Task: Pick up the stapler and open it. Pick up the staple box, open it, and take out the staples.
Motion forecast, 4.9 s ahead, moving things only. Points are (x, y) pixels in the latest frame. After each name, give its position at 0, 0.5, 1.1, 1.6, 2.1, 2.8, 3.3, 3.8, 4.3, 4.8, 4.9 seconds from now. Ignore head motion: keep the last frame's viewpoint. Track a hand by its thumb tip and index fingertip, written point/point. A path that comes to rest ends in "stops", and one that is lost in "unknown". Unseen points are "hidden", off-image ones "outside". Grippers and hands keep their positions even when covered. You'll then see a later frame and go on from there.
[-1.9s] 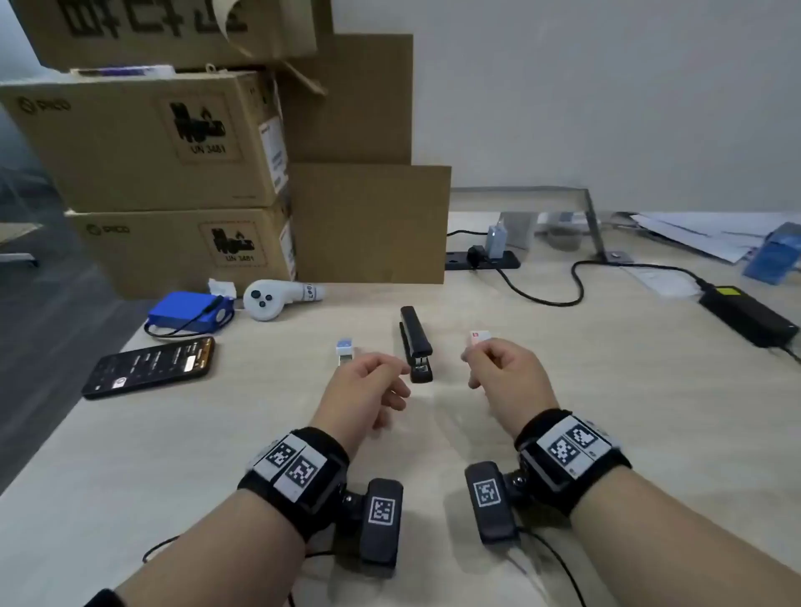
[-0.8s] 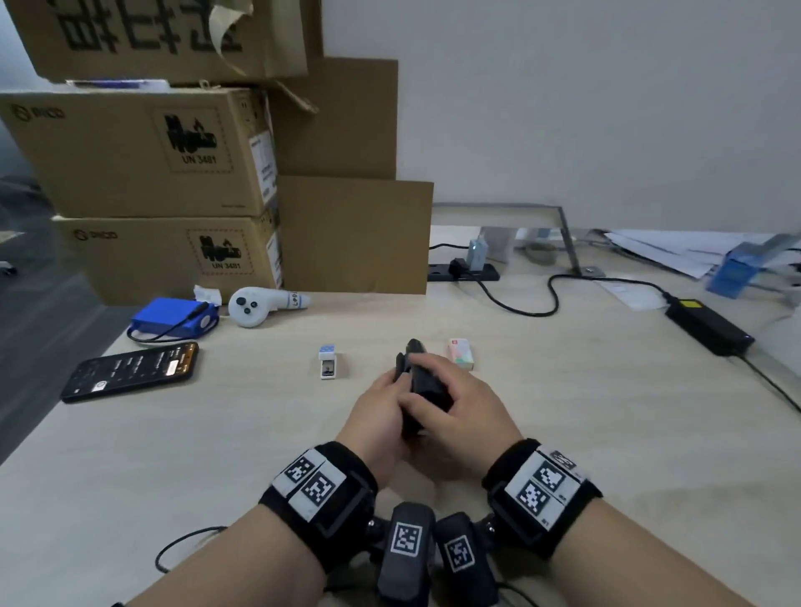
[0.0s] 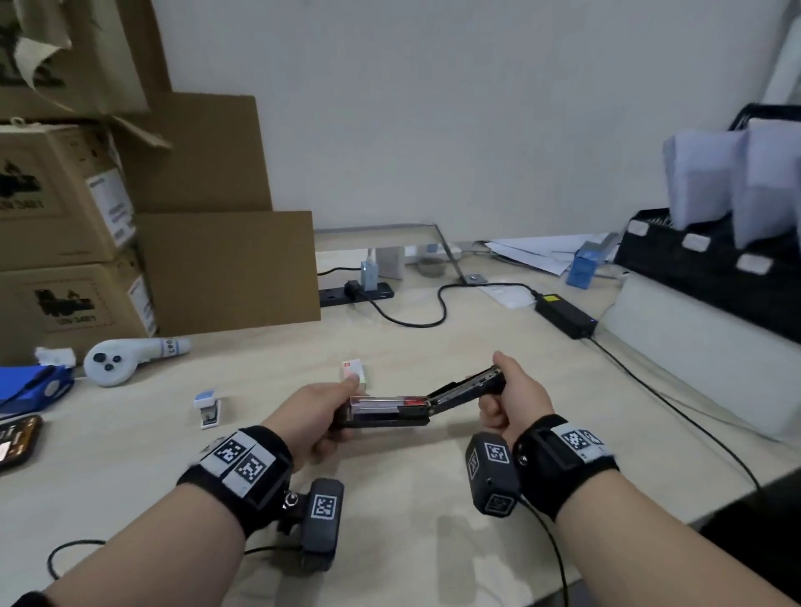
black stapler: (423, 403) (450, 404) (455, 398) stops
small white and blue stapler: (208, 408) (208, 408) (287, 405) (369, 402) (401, 401) (419, 439) stops
small pastel staple box: (354, 372) (354, 372) (354, 372) (354, 372) (354, 372) (354, 372) (354, 372) (361, 379) (418, 408) (430, 411) (432, 413)
left hand: (358, 376)/(370, 406) (390, 397)/(393, 405) (245, 404)/(248, 388) (370, 413)/(373, 362) (398, 421)/(405, 415) (391, 450)/(392, 444) (352, 362)/(360, 361) (366, 383)/(361, 365) (415, 427)/(424, 388) (408, 419)/(428, 399) (411, 422)/(435, 406)
right hand: (492, 355)/(485, 384) (512, 379)/(493, 401) (491, 360)/(481, 360) (396, 399)/(393, 398) (410, 400)/(412, 400) (443, 424)/(437, 428) (448, 410)/(441, 420) (458, 397)/(446, 408) (429, 389)/(422, 385) (449, 397)/(451, 401) (450, 400)/(452, 403)

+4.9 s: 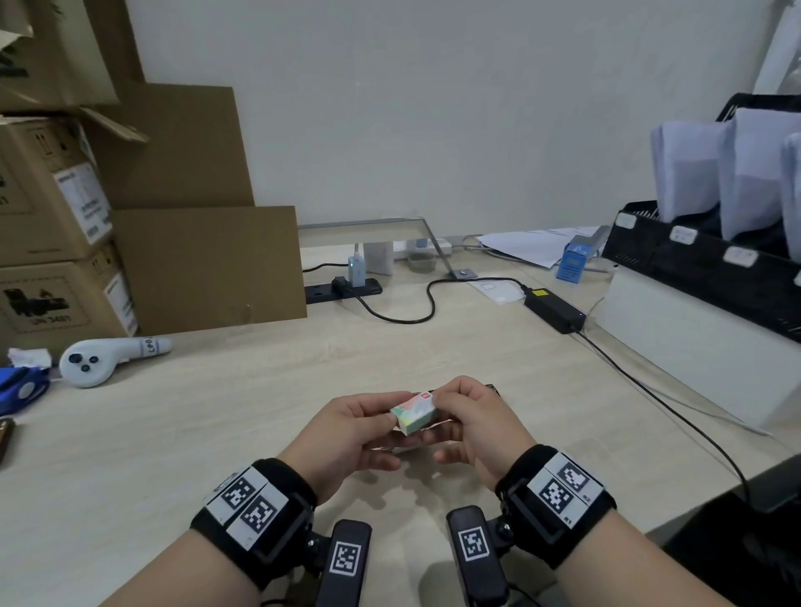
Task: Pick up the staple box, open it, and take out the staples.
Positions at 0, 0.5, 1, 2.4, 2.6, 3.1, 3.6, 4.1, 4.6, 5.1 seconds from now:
small pastel staple box: (414, 412) (403, 417) (394, 419) (407, 421) (406, 422) (407, 423) (408, 419) (407, 425) (404, 427) (355, 373)
silver staple strip: hidden hidden hidden hidden (464, 416) (471, 438) stops
left hand: (392, 421)/(416, 404) (383, 405)/(404, 404) (377, 413)/(396, 408) (389, 414)/(407, 407) (389, 414)/(406, 407) (387, 416)/(404, 409) (391, 413)/(411, 407) (395, 417)/(410, 411) (393, 417)/(408, 412) (360, 381)/(353, 366)
right hand: (432, 398)/(434, 401) (425, 407)/(420, 400) (424, 412)/(417, 403) (441, 417)/(440, 414) (468, 418)/(485, 420) (476, 418)/(483, 426) (437, 410)/(437, 401) (433, 418)/(432, 411) (429, 420)/(422, 415) (435, 401)/(429, 402)

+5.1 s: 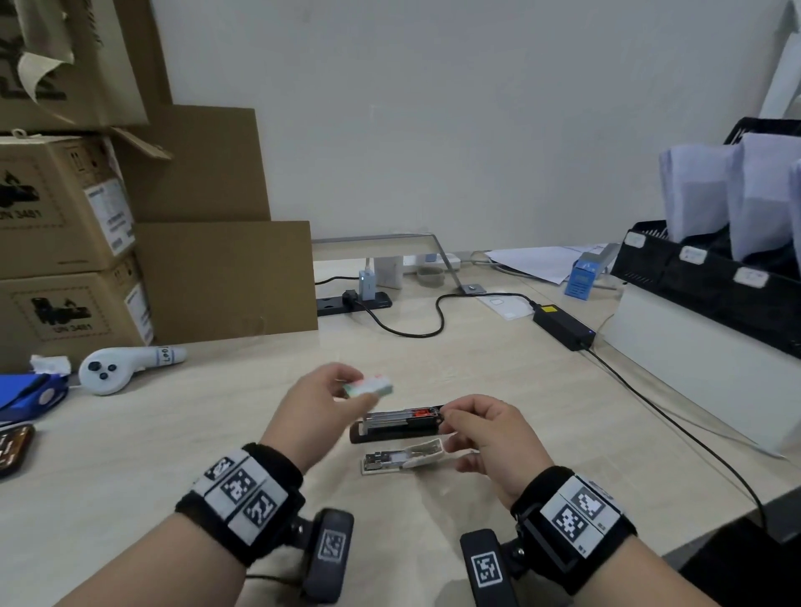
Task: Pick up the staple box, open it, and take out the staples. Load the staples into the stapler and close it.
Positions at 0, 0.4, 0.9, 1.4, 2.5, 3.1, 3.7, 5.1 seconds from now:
small white and blue stapler: (403, 458) (403, 458) (416, 453) (428, 466) (425, 450) (427, 452) (427, 453) (435, 454)
small pastel staple box: (368, 387) (333, 402) stops
silver staple strip: (481, 455) (481, 455) (481, 455) (483, 452) (429, 454) (429, 454) hidden hidden
left hand: (372, 395)/(365, 380) (336, 412)/(327, 400) (406, 456)/(408, 440) (432, 469)/(423, 468) (427, 438)/(436, 437) (437, 435)/(438, 439) (430, 440)/(437, 437) (436, 466)/(437, 415)
right hand: (446, 416)/(440, 417) (477, 418)/(473, 423) (489, 443)/(477, 438) (487, 457)/(482, 446) (437, 455)/(433, 449) (435, 452)/(427, 453) (434, 451)/(427, 448) (436, 439)/(434, 431)

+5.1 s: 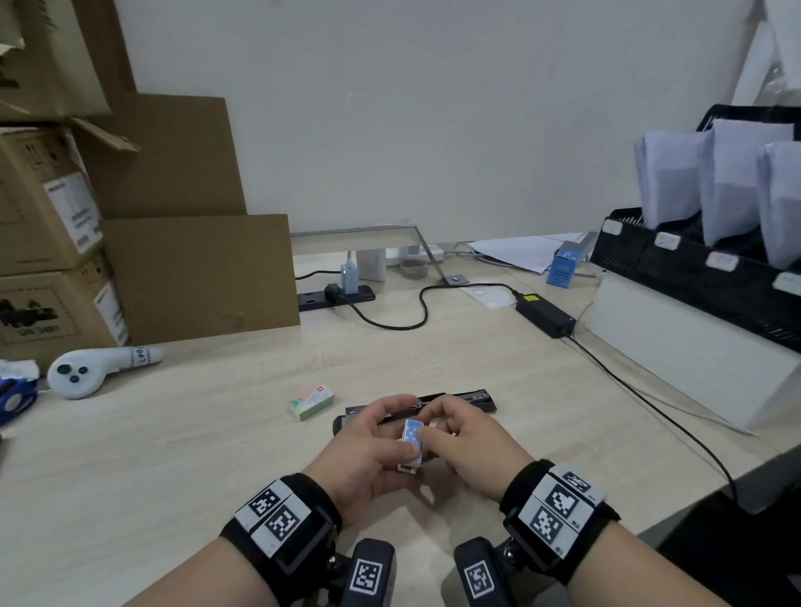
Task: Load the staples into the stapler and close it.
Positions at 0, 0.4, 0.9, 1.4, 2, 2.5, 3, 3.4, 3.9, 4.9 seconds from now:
small white and blue stapler: (411, 444) (408, 400) (437, 355) (418, 364) stops
silver staple strip: hidden hidden hidden (464, 440) (464, 440) (443, 419) (419, 396) (413, 406) (415, 409) (408, 431)
left hand: (419, 457)/(419, 406) (412, 395)/(411, 377) (373, 399)/(378, 390) (384, 419)/(383, 400) (404, 409)/(394, 409) (420, 426)/(417, 393) (427, 447)/(426, 391) (427, 451)/(428, 391) (427, 453)/(428, 393) (430, 449)/(421, 391)
right hand: (418, 430)/(416, 421) (398, 419)/(392, 388) (449, 359)/(443, 351) (461, 356)/(456, 352) (472, 430)/(471, 422) (455, 430)/(454, 426) (426, 388)/(428, 389) (418, 397)/(418, 404) (422, 395)/(422, 402) (478, 428)/(476, 430)

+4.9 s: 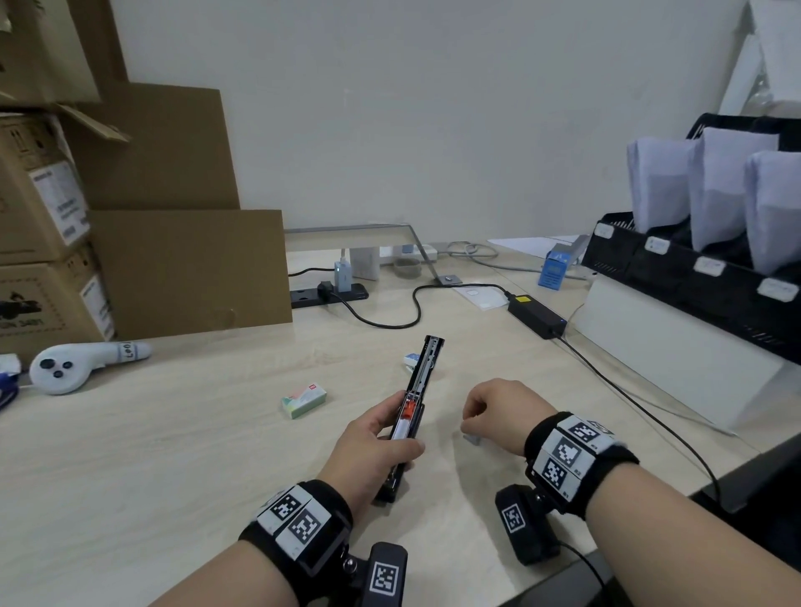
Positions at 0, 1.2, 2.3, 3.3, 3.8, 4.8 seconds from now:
short silver staple strip: (476, 425) (476, 425) (476, 425) hidden hidden (415, 397)
right hand: (471, 427)/(469, 429) (411, 396)/(412, 402) (457, 382)/(456, 394) (460, 428)/(457, 427) (464, 421)/(460, 420) (425, 395)/(415, 397)

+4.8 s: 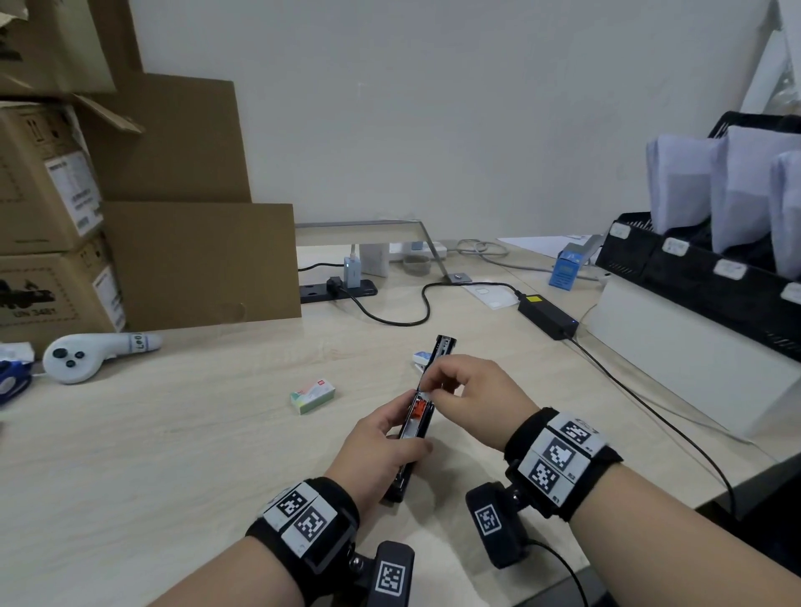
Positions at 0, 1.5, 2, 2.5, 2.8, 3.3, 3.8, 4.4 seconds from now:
black stapler: (419, 418) (417, 420) (417, 421) (417, 421) (420, 416) (420, 408) (404, 437) (408, 424)
short silver staple strip: (425, 395) (417, 413) (417, 414) hidden hidden hidden hidden hidden
left hand: (431, 445)/(429, 388) (431, 446)/(438, 393) (432, 446)/(440, 393) (432, 447)/(440, 392) (435, 446)/(425, 386) (432, 450)/(424, 388) (371, 377)/(427, 399) (405, 407)/(427, 407)
right hand: (436, 394)/(426, 396) (425, 410)/(401, 405) (419, 410)/(406, 405) (426, 409)/(410, 403) (460, 360)/(457, 383) (435, 348)/(432, 341) (422, 410)/(408, 392) (419, 393)/(407, 375)

